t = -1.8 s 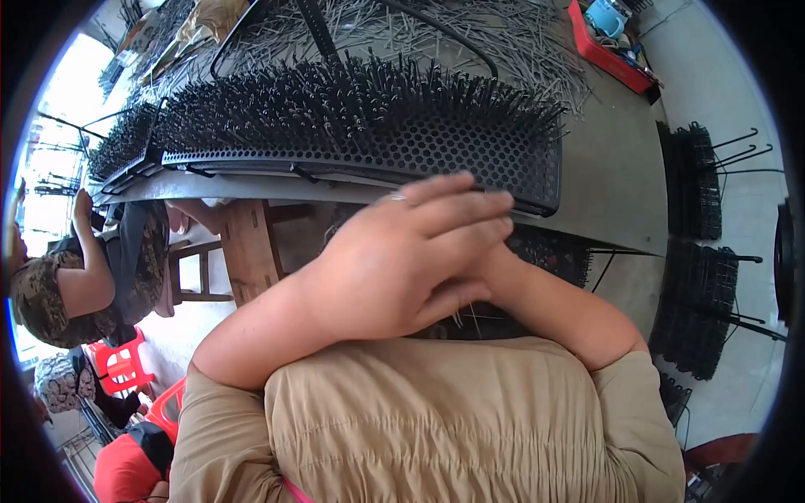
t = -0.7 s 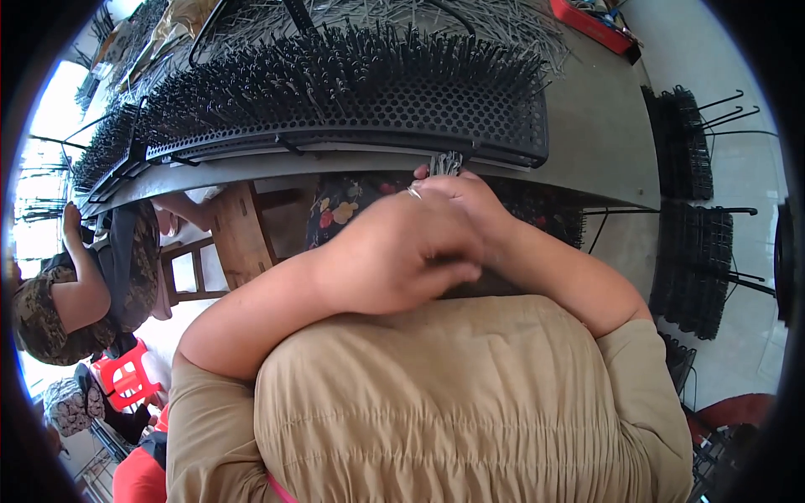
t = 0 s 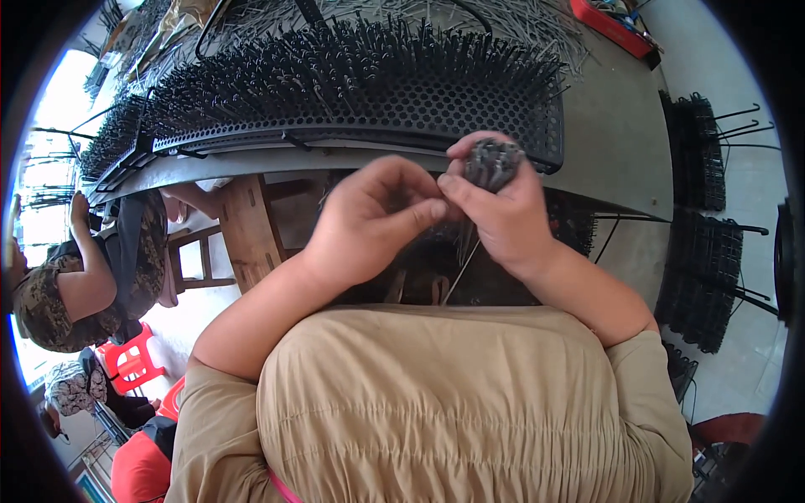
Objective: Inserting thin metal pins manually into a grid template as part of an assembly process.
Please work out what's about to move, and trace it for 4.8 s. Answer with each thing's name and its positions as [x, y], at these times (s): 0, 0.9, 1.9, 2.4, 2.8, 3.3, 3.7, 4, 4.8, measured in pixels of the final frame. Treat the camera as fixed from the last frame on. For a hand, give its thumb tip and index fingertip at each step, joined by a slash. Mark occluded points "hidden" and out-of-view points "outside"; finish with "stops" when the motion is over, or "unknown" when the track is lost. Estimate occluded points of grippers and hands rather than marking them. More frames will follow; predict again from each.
bundle of thin metal pins: [488, 174] [462, 176] [441, 194] [448, 200] [398, 159] [409, 161] stops
thin metal pin: hidden hidden hidden hidden [435, 135] [540, 42] hidden hidden hidden
left hand: [441, 208]/[432, 194] [384, 107]/[383, 92] [465, 247]/[462, 195] [462, 239]/[460, 218] [434, 177]/[430, 170] [433, 182]/[441, 167] [425, 177]/[436, 164] [430, 176]/[434, 166] [435, 173]/[433, 174]
right hand: [446, 178]/[456, 152] [428, 183]/[427, 153] [415, 212]/[429, 163] [456, 193]/[465, 138] [490, 134]/[505, 97] [539, 49]/[559, 38] [508, 48]/[513, 32] [500, 53]/[504, 42] [505, 69]/[481, 39]

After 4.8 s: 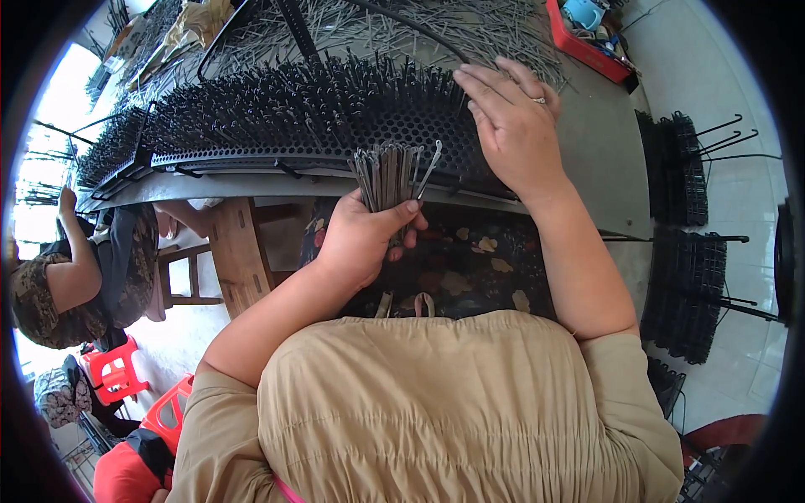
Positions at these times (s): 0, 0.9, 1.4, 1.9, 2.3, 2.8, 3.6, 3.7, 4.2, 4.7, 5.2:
bundle of thin metal pins: [390, 186] [383, 187] [381, 185] [378, 185] [377, 187] [370, 186] [371, 188] [372, 188] [368, 188] [370, 189] [394, 171]
left hand: [415, 202]/[413, 203] [409, 199]/[407, 201] [409, 200]/[406, 199] [406, 199]/[402, 198] [404, 202]/[400, 200] [398, 201]/[394, 201] [400, 202]/[396, 202] [401, 202]/[397, 202] [396, 203]/[391, 200] [398, 205]/[394, 202] [421, 189]/[420, 187]
right hand: [482, 104]/[461, 76] [483, 105]/[472, 86] [474, 86]/[477, 83] [479, 83]/[474, 79] [476, 85]/[471, 81] [506, 77]/[498, 66] [478, 86]/[484, 80] [478, 88]/[483, 81] [484, 75]/[483, 71] [479, 87]/[474, 72] [475, 115]/[468, 109]

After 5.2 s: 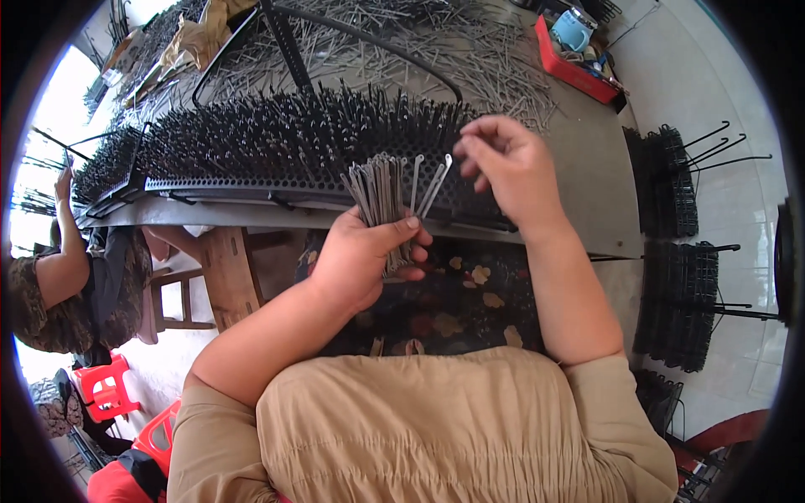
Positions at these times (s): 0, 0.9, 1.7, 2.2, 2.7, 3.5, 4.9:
bundle of thin metal pins: [384, 205] [380, 222] [390, 223] [395, 230] [407, 233] stops
thin metal pin: [435, 187] [487, 114] hidden hidden hidden hidden hidden
thin metal pin: hidden [424, 210] [511, 115] hidden hidden hidden hidden
thin metal pin: hidden hidden [426, 208] [436, 215] [517, 122] hidden hidden
left hand: [411, 223]/[409, 220] [411, 237]/[408, 236] [419, 241]/[416, 238] [424, 248]/[424, 248] [433, 256]/[432, 242] stops
right hand: [464, 146]/[456, 140] [486, 119]/[506, 99] [509, 121]/[536, 104] [453, 192]/[450, 173] [518, 120]/[532, 110] [489, 171]/[491, 149] [504, 164]/[516, 144]

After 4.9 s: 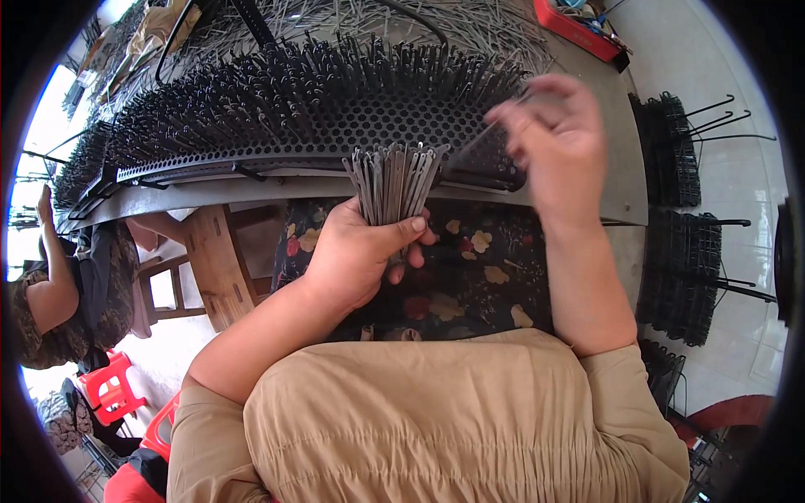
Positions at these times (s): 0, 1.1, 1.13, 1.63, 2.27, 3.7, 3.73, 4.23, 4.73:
bundle of thin metal pins: [394, 195] [390, 197] [391, 198] [393, 198] [396, 204] [345, 187] [340, 188] [328, 187] [325, 188]
thin metal pin: hidden hidden hidden hidden hidden [419, 109] [420, 88] hidden hidden
left hand: [419, 222]/[421, 213] [419, 224]/[423, 216] [419, 223]/[424, 214] [418, 221]/[418, 212] [424, 226]/[428, 223] [376, 210]/[379, 205] [368, 211]/[371, 205] [352, 208]/[354, 200] [353, 203]/[355, 200]
right hand: [501, 113]/[513, 92] [539, 93]/[553, 80] [553, 83]/[571, 71] [539, 76]/[546, 71] [465, 159]/[459, 145] [432, 91]/[441, 65] [432, 72]/[444, 45] [383, 78]/[374, 66] [423, 47]/[437, 20]

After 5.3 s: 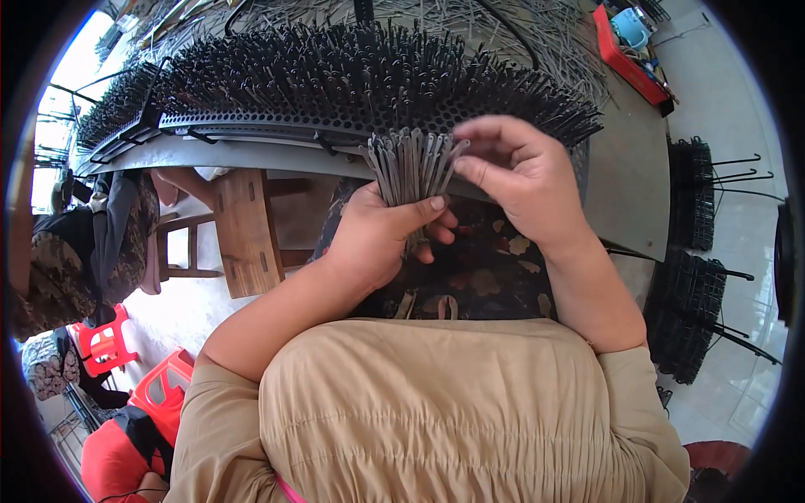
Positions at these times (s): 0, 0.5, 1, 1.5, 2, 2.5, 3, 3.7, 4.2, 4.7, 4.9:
thin metal pin: [450, 166] [530, 77] hidden hidden hidden hidden hidden hidden hidden hidden hidden
thin metal pin: hidden hidden hidden hidden hidden [452, 173] [454, 172] [472, 172] hidden hidden hidden
thin metal pin: hidden hidden hidden hidden hidden hidden hidden hidden [475, 174] [545, 92] hidden
right hand: [464, 159]/[463, 130] [540, 76]/[557, 66] [526, 70]/[536, 57] [522, 80]/[520, 79] [548, 92]/[582, 74] [509, 96]/[505, 75] [512, 116]/[513, 89] [481, 164]/[483, 158] [486, 163]/[486, 157] [564, 90]/[587, 74] [537, 89]/[541, 78]

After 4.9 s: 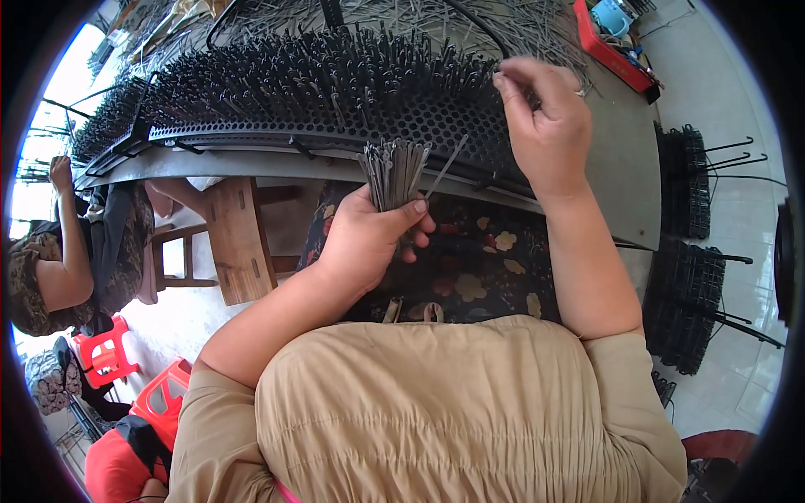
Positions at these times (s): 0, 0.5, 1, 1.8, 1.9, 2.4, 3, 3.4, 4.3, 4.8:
bundle of thin metal pins: [394, 182] [405, 185] [398, 208] [395, 175] [407, 169] [417, 179] [413, 175] [416, 176] [415, 180] [428, 186]
thin metal pin: [447, 166] [452, 172] [516, 75] hidden hidden hidden hidden hidden hidden hidden
thin metal pin: hidden hidden hidden hidden hidden hidden hidden hidden [453, 169] [491, 172]
left hand: [423, 201]/[420, 202] [433, 205]/[433, 204] [414, 237]/[423, 221] [410, 209]/[413, 199] [427, 201]/[427, 199] [437, 204]/[439, 207] [434, 206]/[431, 203] [441, 206]/[439, 201] [435, 208]/[432, 207] [450, 216]/[447, 212]
right hand: [505, 79]/[508, 67] [480, 127]/[485, 98] [518, 75]/[540, 60] [518, 74]/[523, 55] [510, 76]/[513, 65] [491, 153]/[487, 138] [515, 98]/[518, 95] [523, 125]/[523, 111] [538, 92]/[534, 79] [530, 137]/[529, 121]

